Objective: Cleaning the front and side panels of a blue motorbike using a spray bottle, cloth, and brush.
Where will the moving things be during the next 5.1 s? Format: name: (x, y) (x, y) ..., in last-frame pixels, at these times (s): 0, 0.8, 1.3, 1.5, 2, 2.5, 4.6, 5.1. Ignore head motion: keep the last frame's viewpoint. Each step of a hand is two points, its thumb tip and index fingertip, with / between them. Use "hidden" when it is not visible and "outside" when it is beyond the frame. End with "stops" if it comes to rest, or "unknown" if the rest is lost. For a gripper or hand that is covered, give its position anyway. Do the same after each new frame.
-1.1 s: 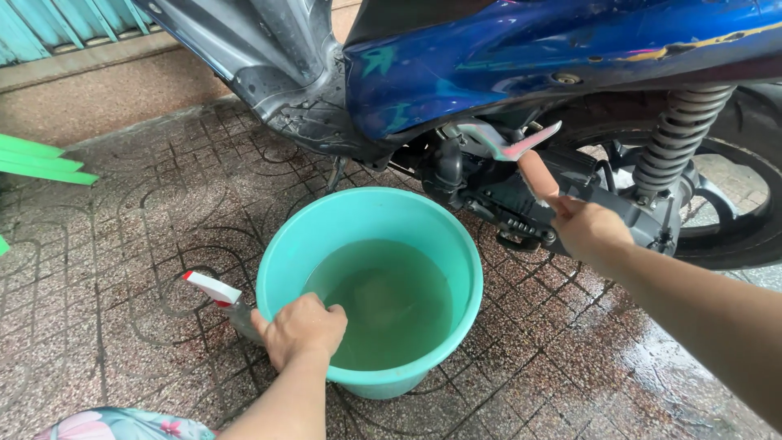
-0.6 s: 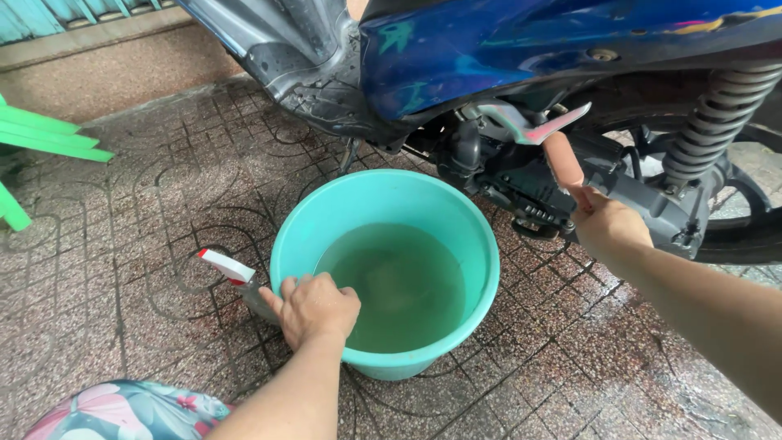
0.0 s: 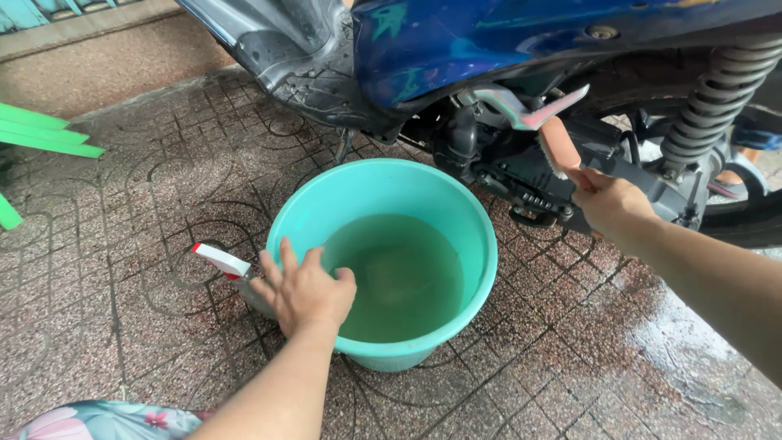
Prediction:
orange scrub brush with handle: (562, 150) (556, 156) (546, 152) (504, 174) (442, 219) (423, 265) (469, 284) (460, 174)
left hand: (343, 276)/(319, 251) (329, 220)/(306, 212) (350, 213)/(327, 208) (348, 218)/(329, 213) (344, 228)/(329, 224) (346, 235)/(335, 232) unknown
right hand: (575, 196)/(584, 169) (573, 190)/(577, 174) (556, 186)/(555, 186) (525, 210)/(529, 210) (478, 247)/(474, 242) (438, 271)/(439, 268) (466, 276)/(464, 275) (499, 195)/(486, 182)

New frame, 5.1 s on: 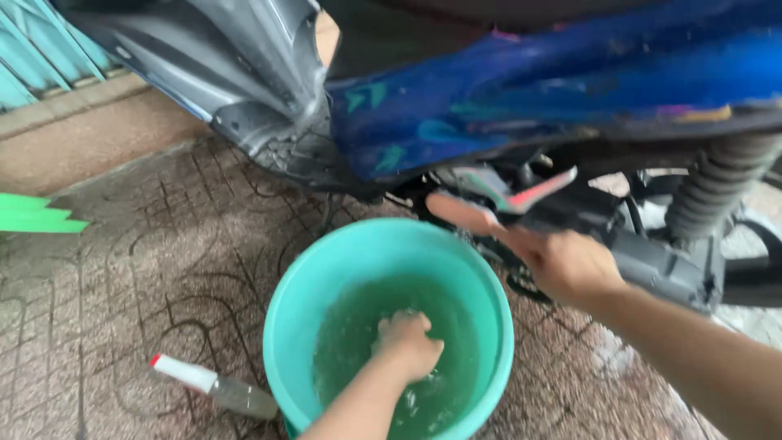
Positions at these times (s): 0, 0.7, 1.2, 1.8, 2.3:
orange scrub brush with handle: (470, 216) (536, 230) (639, 203) (634, 189) (624, 191)
left hand: (436, 337)/(422, 317) (395, 357)/(386, 366) (432, 287)/(426, 252) (356, 348)/(356, 327) (364, 329)/(364, 334)
right hand: (523, 244)/(505, 226) (571, 264)/(568, 250) (642, 248)/(638, 252) (645, 239)/(654, 236) (649, 247)/(651, 241)

